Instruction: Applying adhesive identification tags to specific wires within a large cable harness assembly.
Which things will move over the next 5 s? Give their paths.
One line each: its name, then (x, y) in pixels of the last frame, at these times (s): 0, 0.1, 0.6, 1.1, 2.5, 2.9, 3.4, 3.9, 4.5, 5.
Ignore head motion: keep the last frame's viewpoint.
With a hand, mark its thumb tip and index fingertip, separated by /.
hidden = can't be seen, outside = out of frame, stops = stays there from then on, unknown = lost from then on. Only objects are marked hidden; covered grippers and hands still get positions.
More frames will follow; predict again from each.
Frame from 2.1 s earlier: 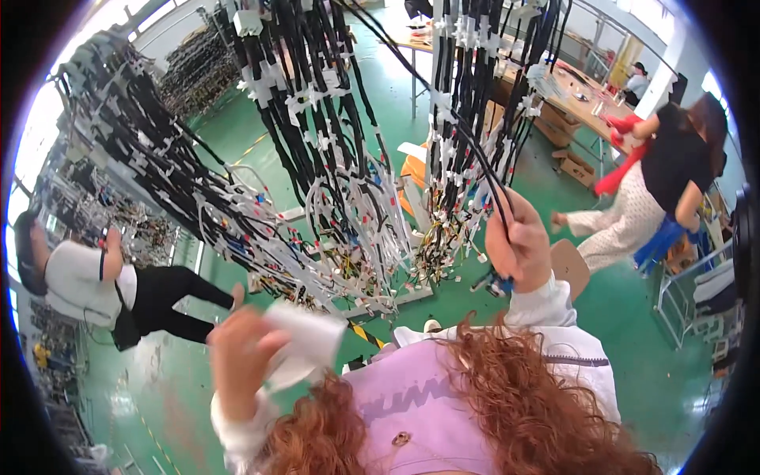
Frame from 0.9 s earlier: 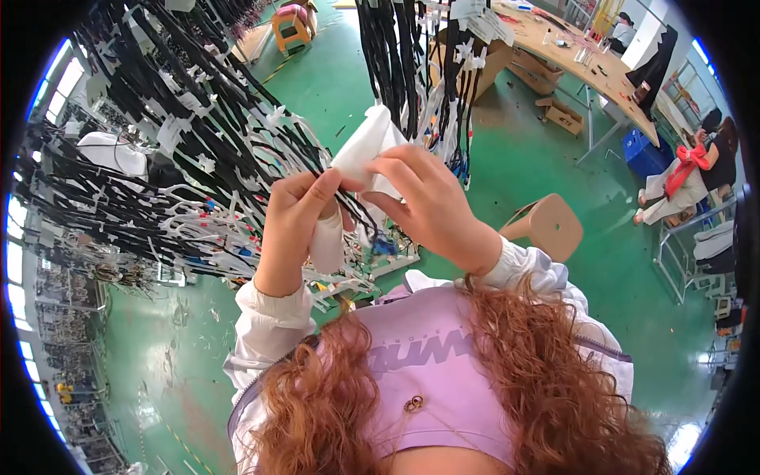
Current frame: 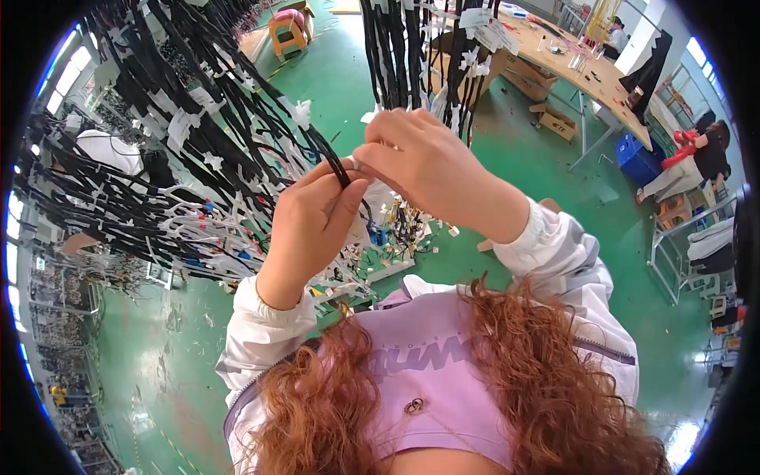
strip of printed white labels: (373, 190) (374, 193) (386, 212) (372, 186) (389, 206) (388, 209) (391, 209) (354, 227) (339, 264) (351, 236)
white adhesive tag: hidden hidden hidden (377, 157) (295, 34) (272, 39) (283, 32) (271, 52) (224, 98) (240, 85)
black cable with blue connector: (341, 175) (342, 175) (341, 181) (331, 185) (347, 161) (347, 158) (350, 158) (306, 188) (287, 215) (309, 186)
left hand: (362, 183)/(362, 184) (362, 186)/(353, 191) (357, 196)/(361, 201) (349, 199)/(351, 203) (372, 179)/(362, 203) (376, 178)/(363, 202) (376, 177)/(364, 197) (328, 208)/(303, 244) (325, 250)/(292, 281) (336, 212)/(309, 244)
right hand: (374, 167)/(374, 159) (375, 170)/(378, 162) (374, 177)/(379, 177) (384, 136)/(387, 141) (344, 25)/(335, 25) (324, 26)/(314, 30) (329, 21)/(317, 23) (318, 32)/(308, 38) (262, 68)/(261, 75) (288, 62)/(283, 68)

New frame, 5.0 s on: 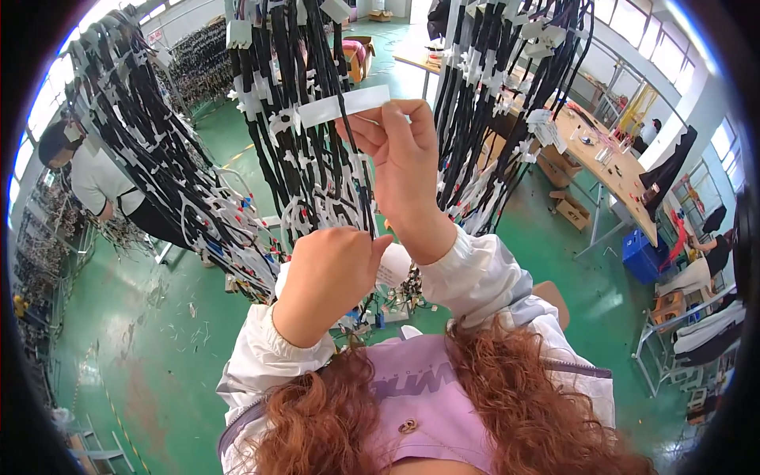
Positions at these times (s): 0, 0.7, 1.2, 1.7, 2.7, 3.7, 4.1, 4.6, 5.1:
strip of printed white labels: (393, 266) (406, 258) (415, 257) (408, 256) (399, 271) (419, 233) (423, 217) (405, 237) (403, 238)
white adhesive tag: (344, 106) (356, 96) (365, 93) (328, 107) (298, 102) stops
black cable with blue connector: (369, 214) (380, 211) (389, 211) (381, 203) (364, 227) hidden hidden hidden hidden
black cable with blue connector: hidden hidden hidden hidden hidden (373, 255) (384, 239) (370, 207) (375, 204)
left hand: (388, 243)/(353, 264) (399, 240)/(366, 259) (408, 243)/(375, 263) (403, 241)/(372, 264) (380, 253)/(350, 271) (381, 220)/(366, 226) (380, 186)/(394, 201) (387, 211)/(397, 209) (393, 213)/(396, 215)
right hand: (391, 104)/(385, 107) (405, 94)/(397, 97) (398, 84)/(351, 90) (350, 65)/(300, 120) (376, 143)/(357, 148) (390, 299)/(398, 288) (447, 227)/(445, 214) (412, 208)/(414, 180) (406, 207)/(411, 198)

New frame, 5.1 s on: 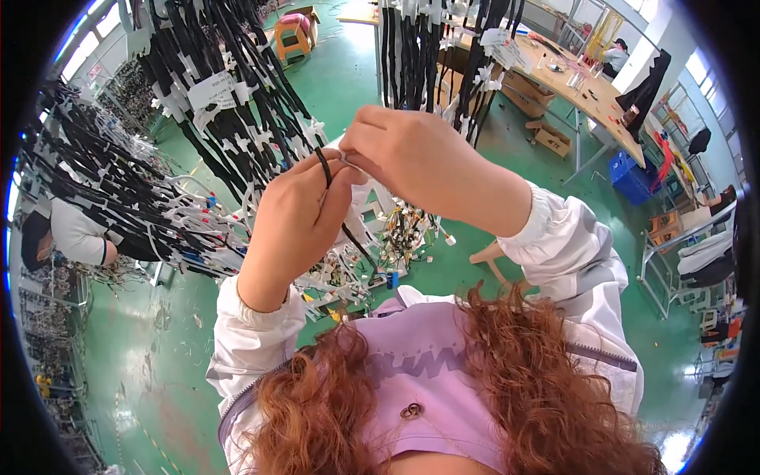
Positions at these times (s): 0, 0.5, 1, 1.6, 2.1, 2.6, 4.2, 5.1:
strip of printed white labels: (366, 199) (366, 192) (400, 195) (393, 199) (407, 181) (406, 172) (251, 279) (243, 284)
white adhesive tag: hidden (414, 94) (323, 44) (296, 45) (304, 38) (281, 66) (148, 123) (148, 123)
black cable with blue connector: (325, 170) (321, 169) (374, 128) (374, 120) (379, 131) (368, 132) (199, 249) (180, 258)
left hand: (347, 175)/(353, 176) (338, 175)/(340, 191) (394, 148)/(364, 173) (386, 145)/(363, 164) (396, 150)/(366, 175) (397, 163)/(364, 185) (216, 245)/(218, 282) (200, 254)/(208, 291)
right hand: (362, 164)/(365, 153) (438, 69)/(424, 77) (362, 21)/(340, 29) (336, 21)/(320, 21) (383, 6)/(333, 5) (278, 8)/(235, 87) (279, 102)/(284, 76) (261, 90)/(258, 80)

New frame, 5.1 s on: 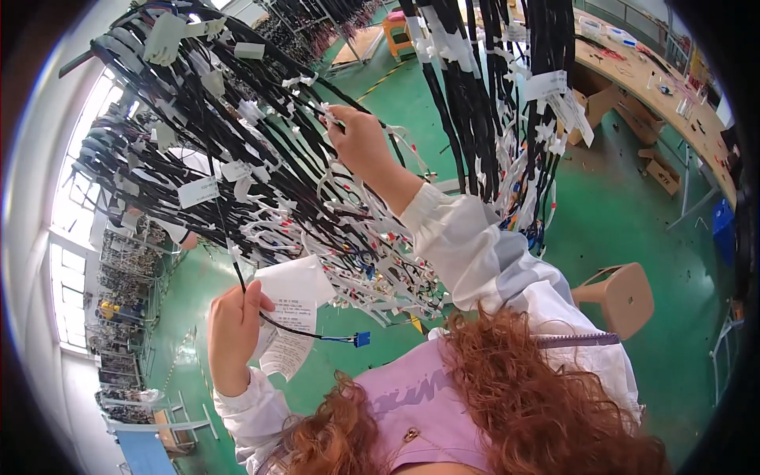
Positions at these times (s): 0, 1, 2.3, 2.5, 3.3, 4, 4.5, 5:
strip of printed white labels: (291, 309) (304, 300) (306, 282) (313, 279) (455, 179) (444, 179) (468, 169) (480, 308)
bunch of black harness cables: (331, 119) (352, 98) (386, 107) (437, 132) (369, 197) (343, 210) (354, 209) (336, 202)
left hand: (256, 282)/(262, 307) (252, 284)/(258, 307) (244, 278)/(253, 300) (250, 278)/(258, 298) (400, 207)/(392, 214) (363, 209)/(392, 205) (376, 217)/(396, 215) (356, 201)/(371, 219)
right hand: (328, 125)/(325, 114) (329, 99)/(354, 110) (399, 116)/(367, 113) (453, 144)/(407, 132) (405, 260)/(401, 237) (422, 171)/(430, 158) (410, 215)/(395, 188) (482, 257)/(485, 258)

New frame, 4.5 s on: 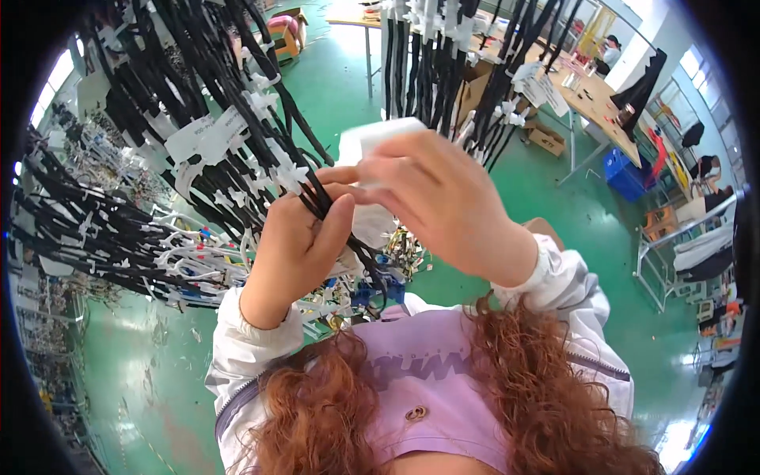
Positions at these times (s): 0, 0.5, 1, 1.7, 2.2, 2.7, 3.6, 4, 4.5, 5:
strip of printed white labels: (370, 160) (405, 293) (405, 293) (379, 308) (398, 328) (476, 242) (447, 238) (399, 219) (395, 226) (372, 214)
bunch of black harness cables: (316, 197) (285, 196) (291, 212) hidden hidden (303, 235) (306, 228) (311, 222) (294, 187) (295, 192)
left hand: (344, 202)/(364, 197) (310, 190)/(324, 211) (298, 204)/(291, 196) (361, 212)/(355, 215) (370, 175)/(365, 187) (284, 168)/(303, 202) (301, 202)/(339, 236) (324, 202)/(364, 225) (314, 190)/(352, 199) (319, 196)/(352, 207)
right hand: (386, 192)/(378, 162) (417, 237)/(418, 237) (437, 329)/(434, 332) (369, 311)/(368, 311) (394, 331)/(393, 327) (519, 254)/(517, 234) (467, 209)/(470, 239) (388, 135)/(403, 160) (376, 164)/(370, 165) (377, 161)/(393, 130)

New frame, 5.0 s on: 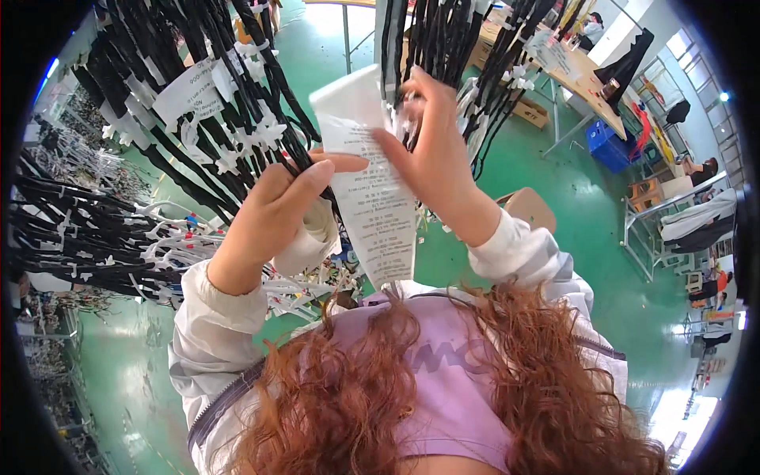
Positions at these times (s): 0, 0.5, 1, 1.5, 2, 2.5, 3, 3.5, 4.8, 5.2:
strip of printed white labels: (374, 184) (380, 220) (375, 165) (393, 213) (402, 196) (400, 201) (409, 205) (418, 207) (386, 230) (381, 237)
white adhesive tag: hidden hidden (441, 86) (390, 122) (463, 51) outside (363, 27) (352, 25) (262, 84) (251, 91)
bunch of black harness cables: (299, 160) (316, 164) (315, 160) (319, 153) (330, 146) (325, 144) (347, 133) (354, 129) (326, 153) (328, 155)
roll of white label paper: (309, 241) (323, 241) (318, 240) (331, 231) (335, 239) (336, 247) (346, 234) (352, 233) (331, 234) (329, 233)
left hand: (328, 163)/(362, 173) (347, 174)/(360, 191) (338, 171)/(356, 184) (359, 157)/(376, 177) (371, 159)/(383, 175) (349, 152)/(380, 175) (396, 136)/(406, 168) (409, 131)/(413, 164) (370, 167)/(381, 201) (368, 171)/(378, 203)
right hand: (384, 126)/(400, 94) (365, 158)/(368, 146) (463, 65)/(448, 74) (440, 101)/(410, 110) (482, 40)/(420, 42) outside/(308, 72) (404, 14)/(366, 3) (390, 12)/outside outside/(210, 108) (253, 7)/(212, 116)

